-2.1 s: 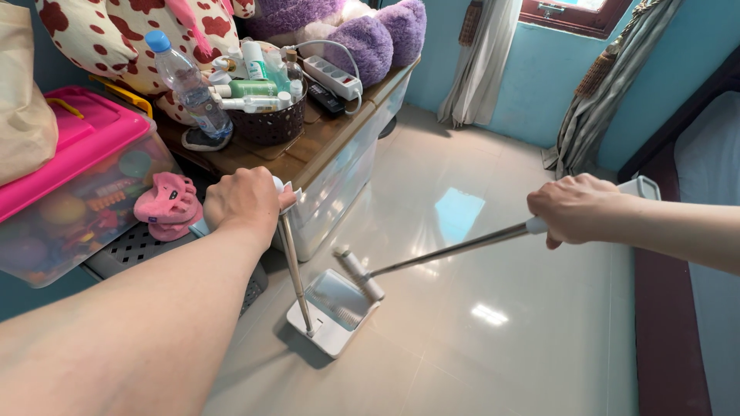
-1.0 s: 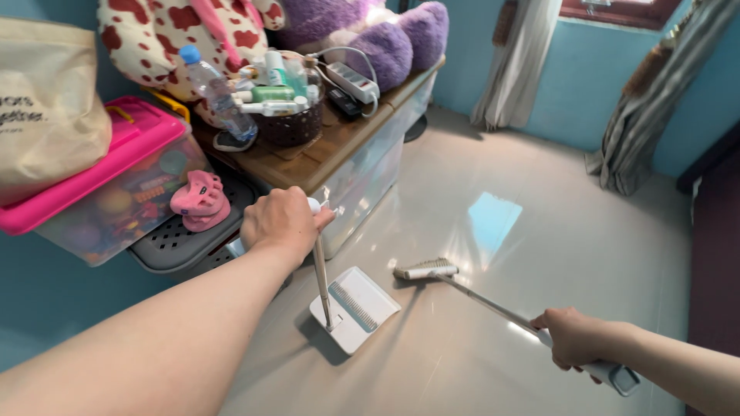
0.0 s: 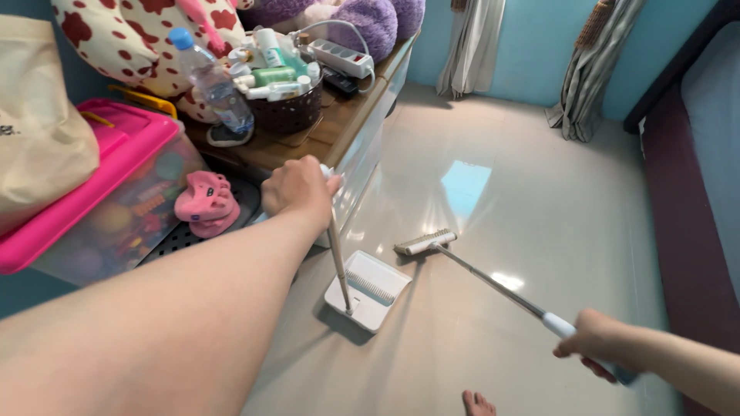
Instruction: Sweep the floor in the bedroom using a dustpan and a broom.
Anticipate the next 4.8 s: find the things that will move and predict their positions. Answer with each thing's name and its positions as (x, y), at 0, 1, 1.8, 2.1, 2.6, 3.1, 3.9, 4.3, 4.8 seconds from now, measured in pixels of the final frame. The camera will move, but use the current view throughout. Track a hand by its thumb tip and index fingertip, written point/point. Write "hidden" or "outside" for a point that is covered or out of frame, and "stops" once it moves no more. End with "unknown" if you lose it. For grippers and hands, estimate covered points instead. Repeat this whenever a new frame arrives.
white long-handled dustpan: (367, 290) (313, 320) (326, 324) (330, 325) (332, 328) (350, 328) (423, 342) (496, 371) (586, 411)
white broom with metal handle: (501, 290) (393, 276) (432, 289) (452, 299) (465, 296) (481, 308) (532, 321) (588, 332) (680, 382)
left hand: (340, 182)/(315, 185) (303, 203)/(286, 208) (313, 199)/(292, 198) (315, 196)/(292, 193) (332, 202)/(314, 201) (318, 198)/(278, 193) (388, 203)/(356, 200) (476, 208)/(438, 201) (582, 233)/(543, 220)
right hand: (558, 353)/(577, 357) (438, 289)/(458, 300) (482, 312)/(509, 331) (503, 324)/(530, 346) (503, 315)/(523, 340) (529, 340)/(546, 358) (590, 358)/(606, 372) (646, 375)/(661, 394) outside

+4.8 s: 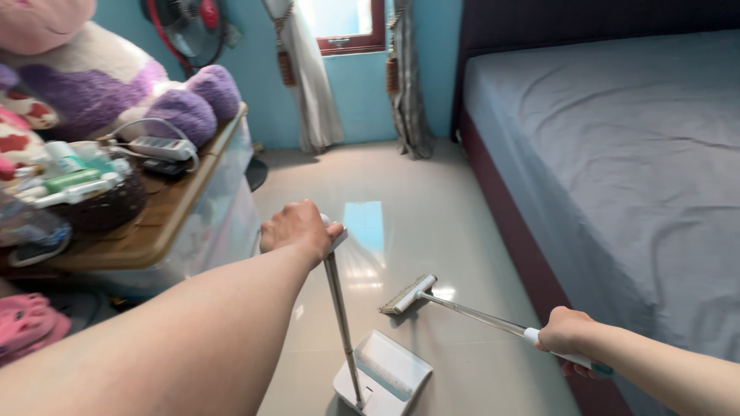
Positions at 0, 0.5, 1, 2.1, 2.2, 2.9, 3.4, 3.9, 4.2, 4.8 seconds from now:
white long-handled dustpan: (383, 373) (412, 382) (426, 404) (446, 413) (449, 413) (498, 412) outside (523, 412) (517, 403) (513, 415)
white broom with metal handle: (486, 318) (519, 320) (512, 323) (525, 370) (525, 366) (550, 347) (605, 373) (617, 334) (595, 323) (600, 377)
left hand: (340, 230)/(313, 230) (386, 235)/(368, 239) (408, 267)/(384, 265) (443, 264)/(422, 268) (447, 265)/(424, 268) (479, 271)/(465, 278) (483, 270)/(455, 269) (476, 266)/(457, 275) (478, 267)/(455, 272) (475, 273)/(453, 277)
right hand: (541, 343)/(553, 348) (567, 346)/(584, 349) (583, 354)/(568, 341) outside/(578, 401) (592, 413)/(576, 391) (625, 371)/(604, 353) (692, 403)/(678, 386) (701, 355)/(670, 336) (669, 353)/(642, 330) outside/(657, 404)

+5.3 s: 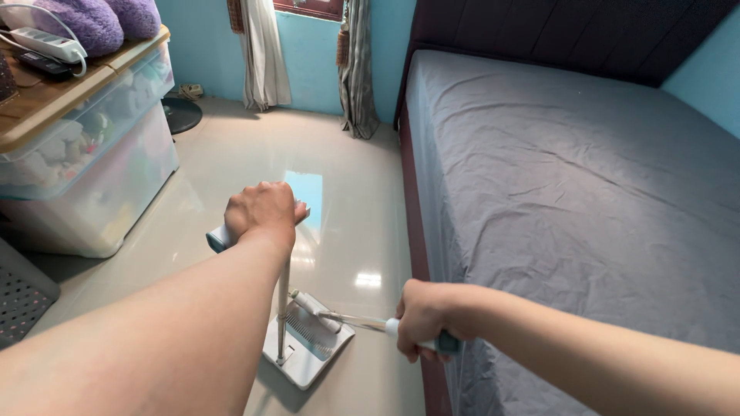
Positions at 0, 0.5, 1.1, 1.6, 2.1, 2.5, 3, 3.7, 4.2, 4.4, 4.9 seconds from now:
white long-handled dustpan: (305, 342) (301, 337) (322, 332) (354, 345) (354, 357) (355, 356) (356, 358) (349, 357) (352, 365) (354, 363) (351, 357)
white broom with metal handle: (365, 324) (383, 289) (395, 291) (438, 301) (429, 306) (426, 291) (446, 280) (429, 301) (421, 311) (430, 311) (436, 280)
left hand: (305, 208)/(280, 212) (294, 212)/(269, 215) (306, 210)/(279, 211) (332, 216)/(310, 219) (332, 225)/(318, 225) (336, 224)/(321, 225) (339, 230)/(326, 233) (337, 231)/(323, 234) (346, 229)/(328, 229) stops
right hand: (413, 354)/(411, 348) (426, 324)/(418, 307) (446, 327)/(431, 301) (480, 330)/(480, 316) (457, 322)/(468, 324) (450, 317)/(456, 315) (497, 298)/(493, 298) (473, 318)/(470, 316) (465, 307)/(462, 305) (474, 306)/(471, 307) (477, 287)/(474, 289)

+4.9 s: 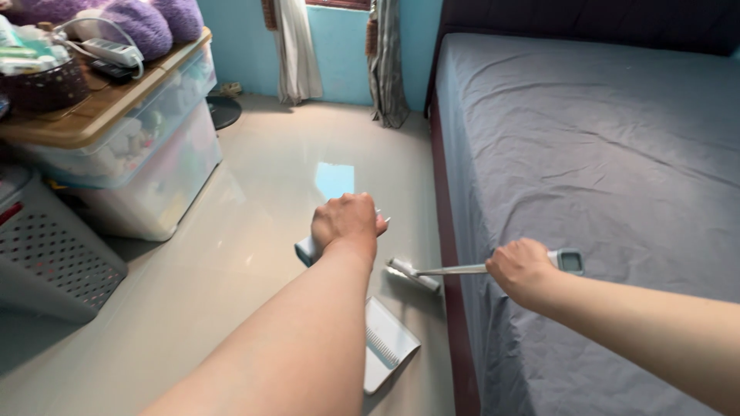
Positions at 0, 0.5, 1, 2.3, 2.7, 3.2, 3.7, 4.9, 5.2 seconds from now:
white long-handled dustpan: (385, 344) (387, 343) (389, 341) (388, 343) (382, 345) (381, 350) (309, 368) (276, 363) (276, 360)
white broom with metal handle: (469, 269) (468, 289) (470, 288) (455, 294) (461, 299) (465, 306) (442, 288) (393, 285) (372, 290)
left hand: (374, 220)/(363, 222) (361, 223)/(358, 229) (365, 224)/(350, 225) (365, 223)/(345, 230) (366, 224)/(345, 227) (366, 226)/(344, 233) (279, 228)/(264, 232) (278, 229)/(264, 230) (272, 231)/(258, 235)
right hand: (513, 276)/(510, 278) (509, 289)/(508, 288) (523, 286)/(514, 282) (510, 299)/(499, 293) (510, 304)/(501, 298) (511, 322)/(507, 316) (483, 298)/(481, 293) (422, 295)/(436, 278) (418, 304)/(414, 298)

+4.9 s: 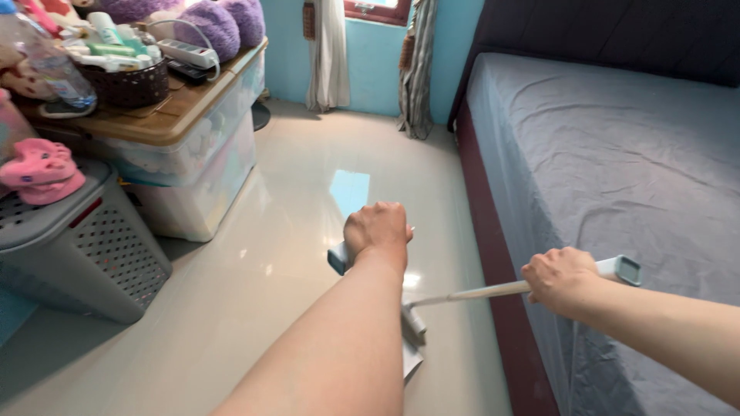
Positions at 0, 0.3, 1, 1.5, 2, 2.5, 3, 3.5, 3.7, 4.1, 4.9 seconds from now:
white long-handled dustpan: (410, 358) (410, 355) (400, 368) (404, 362) (413, 375) (305, 410) (185, 398) (185, 407) (189, 397) (196, 384) (186, 395)
white broom with metal handle: (497, 290) (469, 294) (486, 302) (512, 270) (449, 315) (437, 300) (360, 284) (312, 296) (329, 271) (319, 278) (332, 285)
left hand: (406, 229)/(390, 229) (400, 230)/(385, 234) (400, 232)/(376, 234) (402, 243)/(373, 242) (387, 266)/(358, 273) (284, 260)/(252, 263) (154, 254)/(129, 254) (160, 239)/(160, 247) (167, 238)/(164, 244) (176, 244)/(163, 246) (177, 246)/(150, 251)
right hand: (533, 301)/(543, 286) (522, 310)/(515, 304) (547, 283)/(542, 282) (565, 263)/(558, 258) (500, 304)/(491, 301) (477, 287)/(467, 272) (398, 269)/(392, 257) (362, 285)/(366, 269) (377, 257)/(384, 241) (364, 276)/(361, 273) (381, 253)/(381, 249)

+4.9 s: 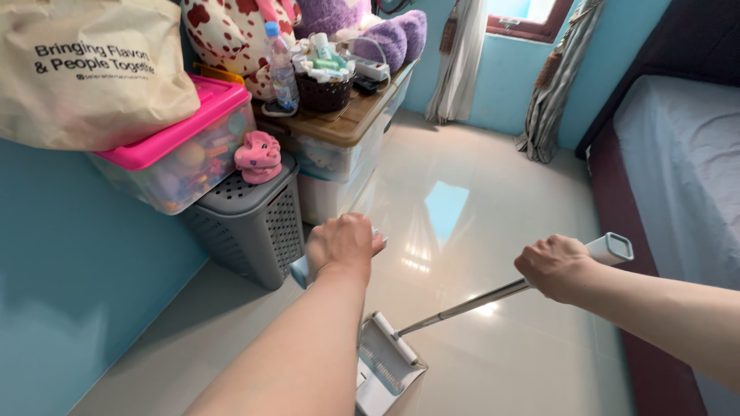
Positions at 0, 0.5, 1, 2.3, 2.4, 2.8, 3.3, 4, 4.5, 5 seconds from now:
white long-handled dustpan: (383, 367) (392, 364) (375, 356) (227, 349) (225, 346) (232, 331) (244, 327) (234, 340) (210, 347) (133, 380)
white broom with metal handle: (491, 297) (520, 279) (478, 271) (352, 270) (357, 267) (356, 229) (335, 262) (348, 267) (346, 257) (321, 267)
left hand: (381, 236)/(357, 237) (381, 239)/(354, 241) (351, 244)/(323, 245) (195, 213)/(184, 221) (197, 209)/(184, 219) (213, 207)/(197, 212) (217, 206)/(205, 212) (216, 207)/(200, 216) (182, 232)/(163, 245) (82, 249)/(59, 262)
right hand: (553, 276)/(552, 272) (578, 270)/(573, 263) (510, 258)/(505, 245) (399, 247)/(402, 239) (408, 246)/(405, 238) (395, 222)/(389, 213) (372, 269)/(367, 263) (386, 254)/(397, 253) (378, 249)/(383, 241) (352, 256)/(348, 249)

